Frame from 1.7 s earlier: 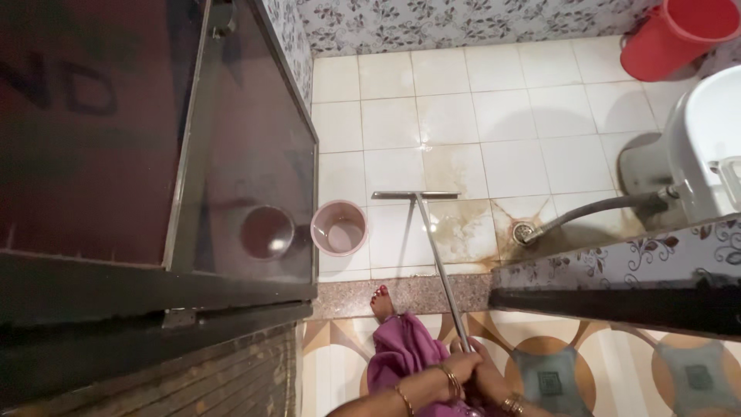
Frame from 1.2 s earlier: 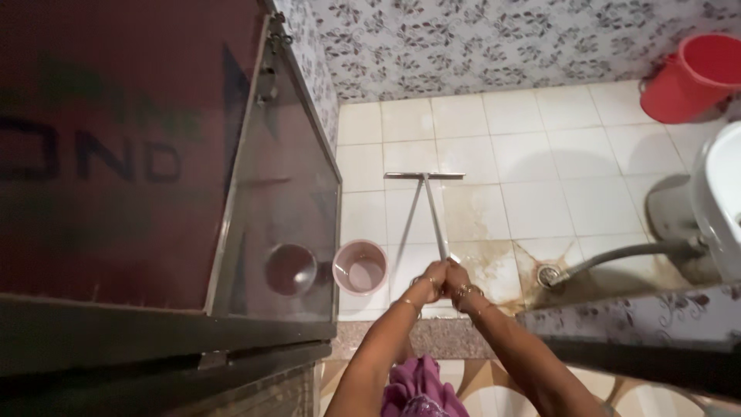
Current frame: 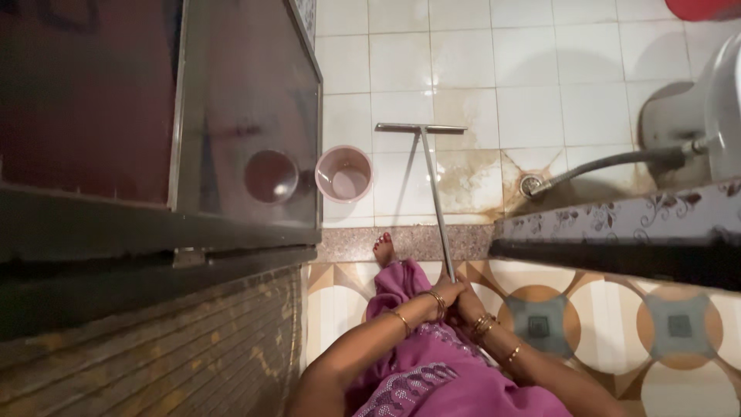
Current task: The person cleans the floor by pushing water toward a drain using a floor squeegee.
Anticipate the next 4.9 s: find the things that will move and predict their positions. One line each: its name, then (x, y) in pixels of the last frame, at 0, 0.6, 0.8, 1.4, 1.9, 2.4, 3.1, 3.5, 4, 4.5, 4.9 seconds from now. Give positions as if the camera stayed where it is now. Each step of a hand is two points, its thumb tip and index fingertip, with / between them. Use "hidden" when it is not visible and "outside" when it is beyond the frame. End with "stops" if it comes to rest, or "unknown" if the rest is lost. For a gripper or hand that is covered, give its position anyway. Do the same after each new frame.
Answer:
long-handled metal floor squeegee: (435, 191) (430, 92) (435, 131) (439, 203) (426, 102) (435, 167) (455, 189) (465, 92) (460, 141) (460, 238) (429, 129)
left hand: (465, 284)/(463, 279) (451, 172)/(454, 170) (461, 216)/(466, 213) (475, 296)/(476, 288) (445, 166)/(449, 167) (467, 249)/(464, 245) (477, 279)/(473, 266) (469, 167)/(458, 161) (482, 232)/(481, 227) (523, 345)/(499, 323) (467, 207)/(452, 201)
right hand: (456, 287)/(452, 271) (446, 171)/(441, 163) (452, 213)/(442, 210) (469, 297)/(459, 298) (435, 172)/(430, 169) (457, 251)/(446, 256) (471, 286)/(467, 267) (464, 167)/(466, 162) (474, 233)/(470, 220) (509, 352)/(498, 322) (451, 215)/(452, 197)

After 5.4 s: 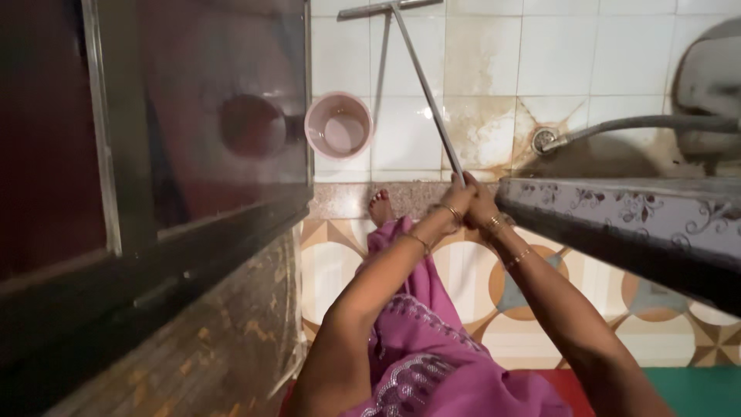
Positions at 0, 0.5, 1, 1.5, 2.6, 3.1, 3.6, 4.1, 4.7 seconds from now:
long-handled metal floor squeegee: (424, 83) (472, 275) (480, 218) (464, 131) (494, 226) (466, 129) (457, 211) (470, 245) (452, 114)
left hand: (475, 181)/(456, 173) (577, 410)/(557, 393) (570, 341)/(554, 331) (492, 175)/(484, 172) (580, 367)/(583, 344) outside (548, 330)/(507, 317) (518, 341)/(517, 355) (469, 178)/(478, 190)
right hand: (459, 191)/(462, 171) outside/(533, 387) (546, 360)/(538, 324) (483, 183)/(481, 164) (566, 365)/(553, 333) (478, 163)/(483, 148) (485, 298)/(483, 284) (502, 371)/(496, 347) (465, 189)/(467, 172)

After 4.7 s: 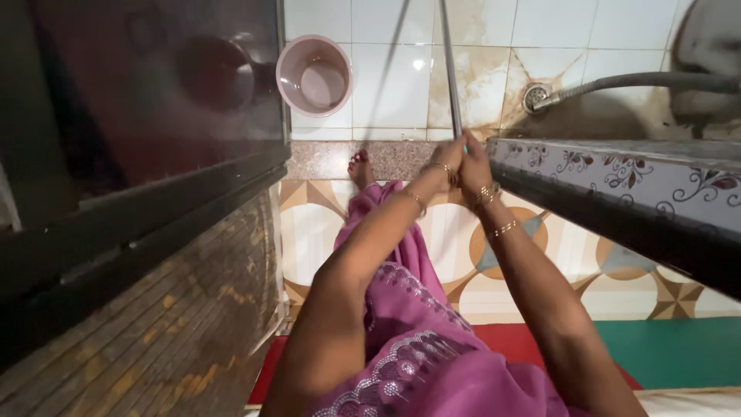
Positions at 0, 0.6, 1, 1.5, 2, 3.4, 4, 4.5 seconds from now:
long-handled metal floor squeegee: (449, 60) (446, 156) (441, 175) outside (438, 115) (447, 94) (450, 138) outside
left hand: (463, 135)/(471, 148) (477, 266)/(480, 280) (476, 279)/(479, 287) (433, 87)/(413, 82) (481, 237)/(480, 236) (482, 218)/(466, 198) (477, 253)/(461, 226) (483, 90)/(474, 84)
right hand: (458, 146)/(461, 128) (471, 284)/(473, 260) (469, 297)/(469, 273) (430, 91)/(434, 73) (475, 261)/(474, 235) (455, 223)/(458, 200) (451, 255)/(459, 232) (457, 95)/(459, 87)

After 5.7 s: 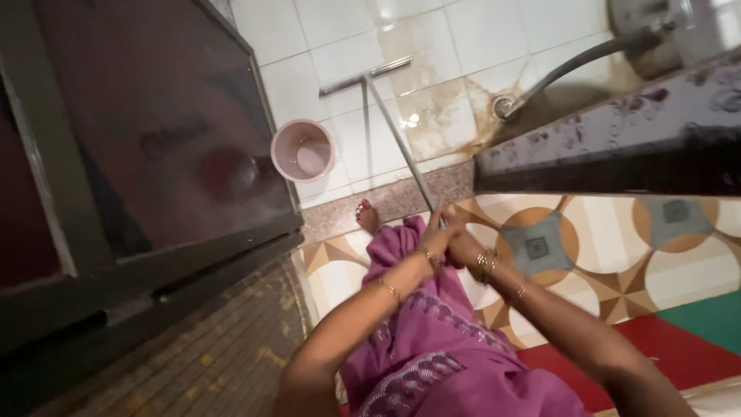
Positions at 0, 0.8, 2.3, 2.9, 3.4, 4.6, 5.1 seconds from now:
long-handled metal floor squeegee: (397, 139) (371, 121) (375, 93) (405, 189) (367, 57) (399, 138) (359, 58)
left hand: (464, 222)/(449, 198) (444, 204)/(445, 214) (433, 165)/(438, 171) (485, 283)/(473, 284) (422, 136)/(404, 131) (452, 228)/(440, 214) (395, 127)/(394, 121)
right hand: (441, 237)/(437, 216) (425, 222)/(427, 199) (426, 173)/(422, 159) (464, 289)/(459, 263) (401, 145)/(406, 128) (435, 239)/(434, 213) (389, 126)/(387, 109)

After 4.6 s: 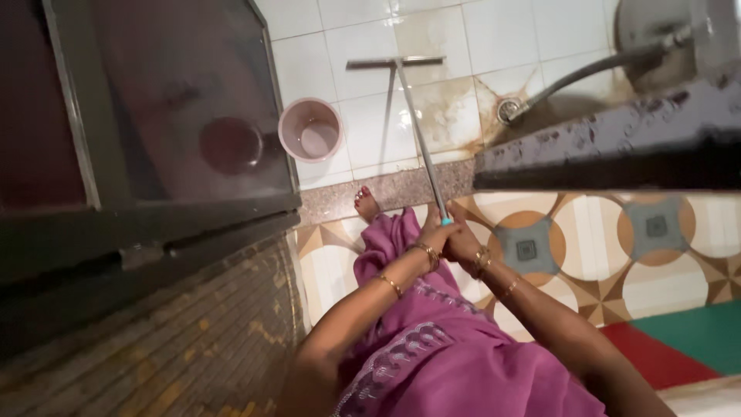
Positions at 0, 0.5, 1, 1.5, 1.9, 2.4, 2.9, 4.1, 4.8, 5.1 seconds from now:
long-handled metal floor squeegee: (418, 131) (387, 49) (413, 165) (392, 139) (344, 39) (398, 164) (406, 159) (415, 182) (381, 40) (377, 58)
left hand: (459, 225)/(448, 211) (413, 121)/(411, 116) (485, 270)/(475, 256) (451, 230)/(432, 222) (393, 120)/(383, 116) (497, 264)/(478, 252) (494, 266)/(472, 239) (501, 294)/(484, 269) (421, 118)/(398, 118) (425, 147)/(413, 139)
right hand: (441, 234)/(442, 209) (408, 118)/(407, 103) (464, 275)/(453, 258) (430, 242)/(433, 217) (378, 123)/(378, 106) (470, 269)/(463, 260) (459, 263)/(460, 244) (478, 288)/(473, 266) (413, 117)/(412, 110) (413, 147)/(415, 130)

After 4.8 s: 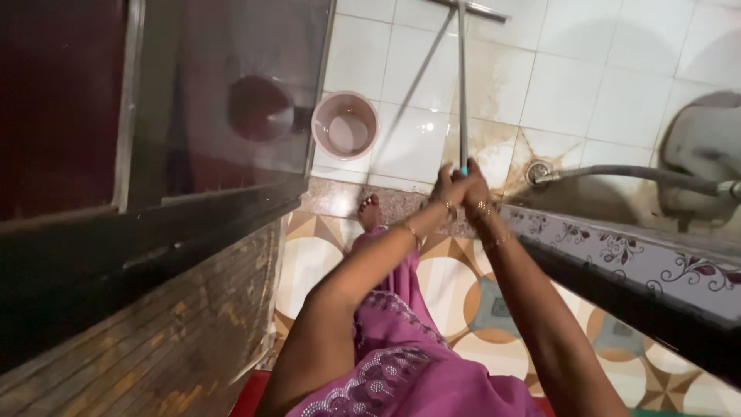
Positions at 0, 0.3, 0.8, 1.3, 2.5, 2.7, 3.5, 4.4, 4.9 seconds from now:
long-handled metal floor squeegee: (462, 79) (453, 97) (445, 242) (446, 177) (452, 222) (454, 213) (452, 157) (458, 153) (445, 196)
left hand: (477, 173)/(450, 160) (472, 202)/(459, 187) (503, 376)/(494, 344) (486, 303)/(462, 272) (492, 337)/(483, 320) (486, 293)/(478, 282) (489, 257)/(483, 252) (479, 248)/(467, 231) (466, 294)/(452, 273)
right hand: (467, 166)/(466, 156) (459, 199)/(465, 181) (480, 368)/(476, 340) (454, 300)/(459, 274) (461, 322)/(458, 309) (459, 284)/(460, 268) (454, 257)/(459, 236) (442, 250)/(444, 231) (433, 291)/(433, 269)

